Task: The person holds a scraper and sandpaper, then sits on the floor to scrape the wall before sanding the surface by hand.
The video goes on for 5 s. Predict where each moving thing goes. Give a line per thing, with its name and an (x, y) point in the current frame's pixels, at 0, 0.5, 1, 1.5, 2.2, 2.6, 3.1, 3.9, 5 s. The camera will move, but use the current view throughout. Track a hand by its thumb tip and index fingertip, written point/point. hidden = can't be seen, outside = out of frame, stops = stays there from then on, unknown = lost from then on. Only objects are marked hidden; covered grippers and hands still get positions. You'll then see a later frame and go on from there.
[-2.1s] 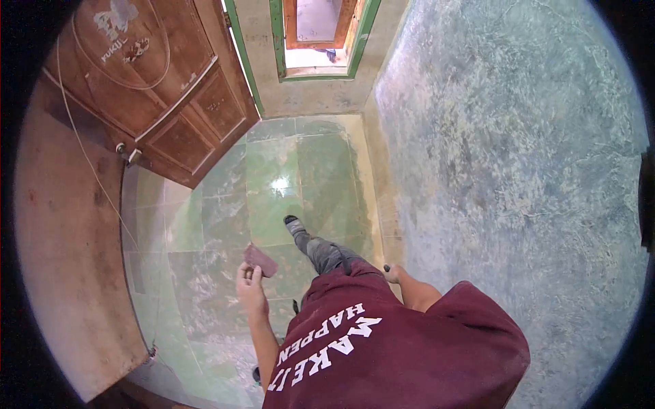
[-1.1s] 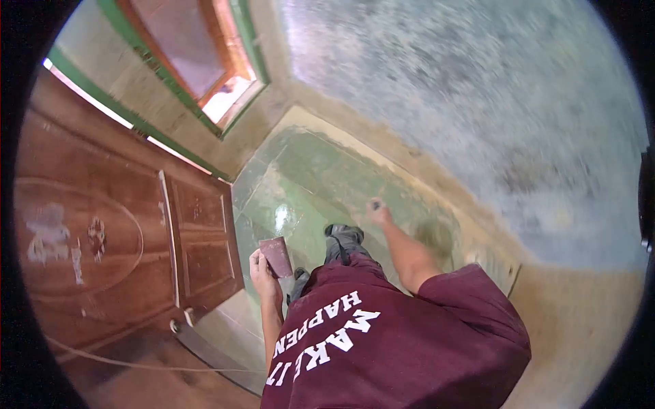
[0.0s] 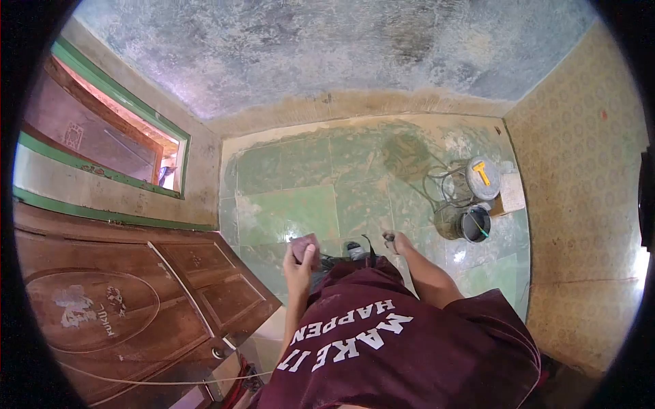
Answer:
reddish-brown sandpaper with pale backing: (305, 249) (307, 249) (259, 214) (226, 180) (257, 70) (304, 58) (350, 91) (330, 102) (330, 85)
metal scraper with green and black handle: (389, 237) (408, 257) (302, 198) (235, 193) (261, 100) (284, 87) (305, 78) (290, 111) (299, 115)
left hand: (311, 245)/(308, 243) (309, 244)/(312, 239) (254, 212)/(262, 206) (218, 169)/(231, 169) (250, 73)/(266, 79) (300, 65)/(304, 80) (310, 79)/(310, 83) (287, 116)/(289, 116) (294, 119)/(297, 119)
right hand: (385, 234)/(382, 233) (400, 259)/(405, 260) (313, 200)/(313, 202) (235, 187)/(237, 188) (256, 66)/(256, 62) (299, 55)/(302, 55) (352, 87)/(354, 92) (328, 100)/(332, 100) (326, 82)/(330, 85)

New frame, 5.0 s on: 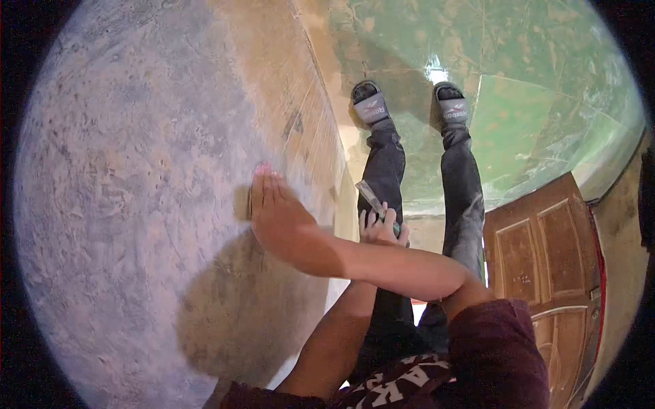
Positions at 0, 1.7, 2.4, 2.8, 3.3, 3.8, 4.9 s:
reddish-brown sandpaper with pale backing: (263, 172) (288, 140) (284, 146) (276, 165) (295, 176) (281, 145) (241, 34)
metal scraper with green and black handle: (377, 206) (363, 183) (372, 193) (375, 197) (372, 197) (370, 196) hidden
right hand: (265, 198)/(263, 169) (283, 195)/(275, 190) (276, 183)/(268, 166) (277, 189)/(277, 166) (281, 213)/(280, 170) (263, 201)/(263, 139) (206, 98)/(222, 38)

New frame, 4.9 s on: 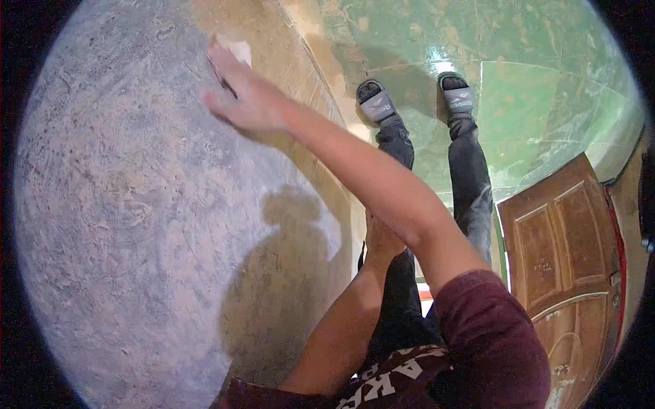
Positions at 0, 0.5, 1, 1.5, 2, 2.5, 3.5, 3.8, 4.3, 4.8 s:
reddish-brown sandpaper with pale backing: (234, 54) (254, 73) (271, 108) (289, 137) (292, 160) (285, 151) (276, 121) (277, 118) (278, 112) (285, 135)
right hand: (210, 116)/(219, 59) (235, 139)/(242, 80) (262, 183)/(259, 121) (289, 212)/(283, 158) (276, 211)/(272, 155) (263, 206)/(266, 145) (264, 194)/(266, 131) unknown

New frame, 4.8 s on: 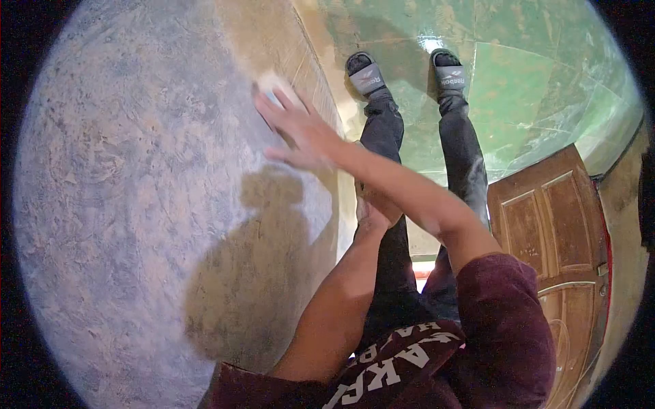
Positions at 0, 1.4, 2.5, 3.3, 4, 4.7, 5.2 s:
reddish-brown sandpaper with pale backing: (273, 93) (287, 120) (220, 22) outside (197, 107) (291, 152) (274, 193)
metal scraper with green and black handle: hidden (370, 165) hidden (392, 187) (374, 167) (378, 170) (379, 172)
left hand: (405, 194)/(395, 172) (400, 190)/(386, 173) (404, 191)/(393, 167) (403, 187)/(392, 166) (404, 195)/(398, 186) (406, 190)/(395, 181) (405, 190)/(395, 178)
right hand: (268, 156)/(262, 98) (265, 168)/(265, 117) (201, 83)/(202, 30) (171, 49)/outside (207, 204)/(191, 130) (242, 205)/(272, 154) (243, 249)/(275, 184)

